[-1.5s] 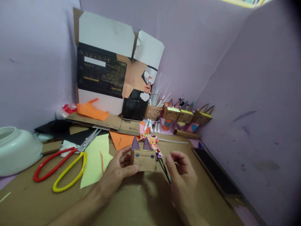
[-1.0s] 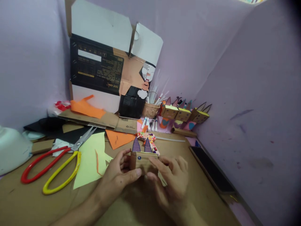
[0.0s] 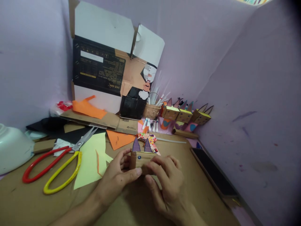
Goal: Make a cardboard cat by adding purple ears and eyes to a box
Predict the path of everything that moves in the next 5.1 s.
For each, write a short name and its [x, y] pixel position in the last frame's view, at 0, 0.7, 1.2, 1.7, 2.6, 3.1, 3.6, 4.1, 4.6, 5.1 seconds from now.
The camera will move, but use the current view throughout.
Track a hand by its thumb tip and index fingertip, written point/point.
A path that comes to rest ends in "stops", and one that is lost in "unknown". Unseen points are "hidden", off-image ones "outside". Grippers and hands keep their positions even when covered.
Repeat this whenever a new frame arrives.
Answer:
cardboard cat box with purple ears: [142, 161] [143, 162] [143, 162] [139, 161] [140, 161] [141, 159] [142, 160] [137, 150] [133, 147] [131, 147]
left hand: [142, 167]/[133, 149] [144, 173]/[135, 148] [144, 171]/[135, 147] [140, 170]/[130, 147] [142, 170]/[132, 147] [141, 169]/[129, 146] [139, 168]/[128, 144] [132, 155]/[126, 139] [129, 151]/[127, 141] [127, 150]/[124, 141]
right hand: [151, 175]/[147, 167] [148, 162]/[147, 165] [151, 160]/[147, 161] [149, 164]/[146, 167] [150, 166]/[148, 171] [155, 168]/[156, 175] [167, 154]/[165, 150] [183, 146]/[184, 142] [162, 143]/[163, 148] [159, 144]/[158, 146]

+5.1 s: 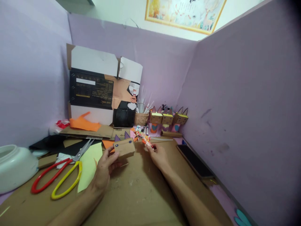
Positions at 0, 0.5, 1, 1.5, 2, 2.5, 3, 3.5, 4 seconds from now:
cardboard cat box with purple ears: [124, 149] [118, 145] [128, 153] [130, 152] [127, 157] stops
colorful patterned glue gun: [144, 139] [143, 137] [156, 139] [170, 135] [164, 138] [159, 140] [156, 142] stops
left hand: [120, 151]/[118, 145] [114, 149]/[113, 144] [121, 153]/[122, 149] [126, 149]/[123, 149] [120, 150]/[118, 165] [98, 142]/[93, 143] [92, 138]/[91, 142] [114, 158]/[111, 146] [105, 146]/[99, 138]
right hand: [147, 145]/[147, 148] [143, 151]/[145, 149] [155, 151]/[158, 154] [168, 143]/[167, 147] [163, 145]/[163, 147] [159, 148]/[160, 148] [156, 150]/[156, 149] stops

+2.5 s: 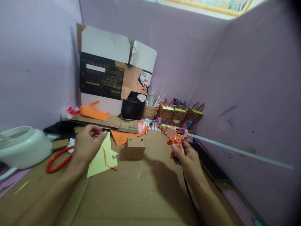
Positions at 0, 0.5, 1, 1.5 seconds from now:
colorful patterned glue gun: [175, 135] [171, 137] [167, 136] [169, 136]
left hand: [107, 131]/[102, 132] [101, 126]/[100, 130] [122, 149]/[120, 137] [114, 135]/[107, 127]
right hand: [172, 143]/[171, 144] [167, 145]/[167, 144] [165, 147]/[165, 144] [165, 145]/[166, 144]

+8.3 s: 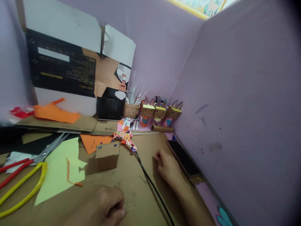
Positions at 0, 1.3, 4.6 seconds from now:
scissors with red and yellow handles: [34, 164] [34, 164] [113, 196]
small white paper scrap: [154, 157] [124, 190] hidden
left hand: [123, 209]/[119, 222] [125, 190]/[122, 194] [101, 213]/[119, 181]
right hand: [158, 159]/[155, 160] [121, 195]/[126, 191] [132, 180]/[132, 181]

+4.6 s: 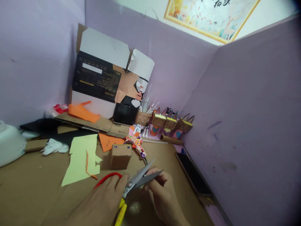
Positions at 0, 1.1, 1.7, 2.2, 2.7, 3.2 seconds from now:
right hand: [144, 179]/[144, 180] [142, 178]/[140, 181] [142, 181]/[141, 183] [142, 181]/[143, 185] stops

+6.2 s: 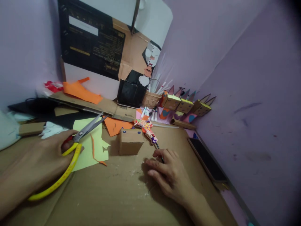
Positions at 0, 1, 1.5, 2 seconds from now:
scissors with red and yellow handles: [74, 141] hidden hidden [134, 174]
small white paper scrap: hidden [159, 152] [167, 154] [169, 155]
right hand: [151, 169]/[146, 163] [162, 157]/[159, 152] [170, 158]/[167, 153] [172, 163]/[168, 159]

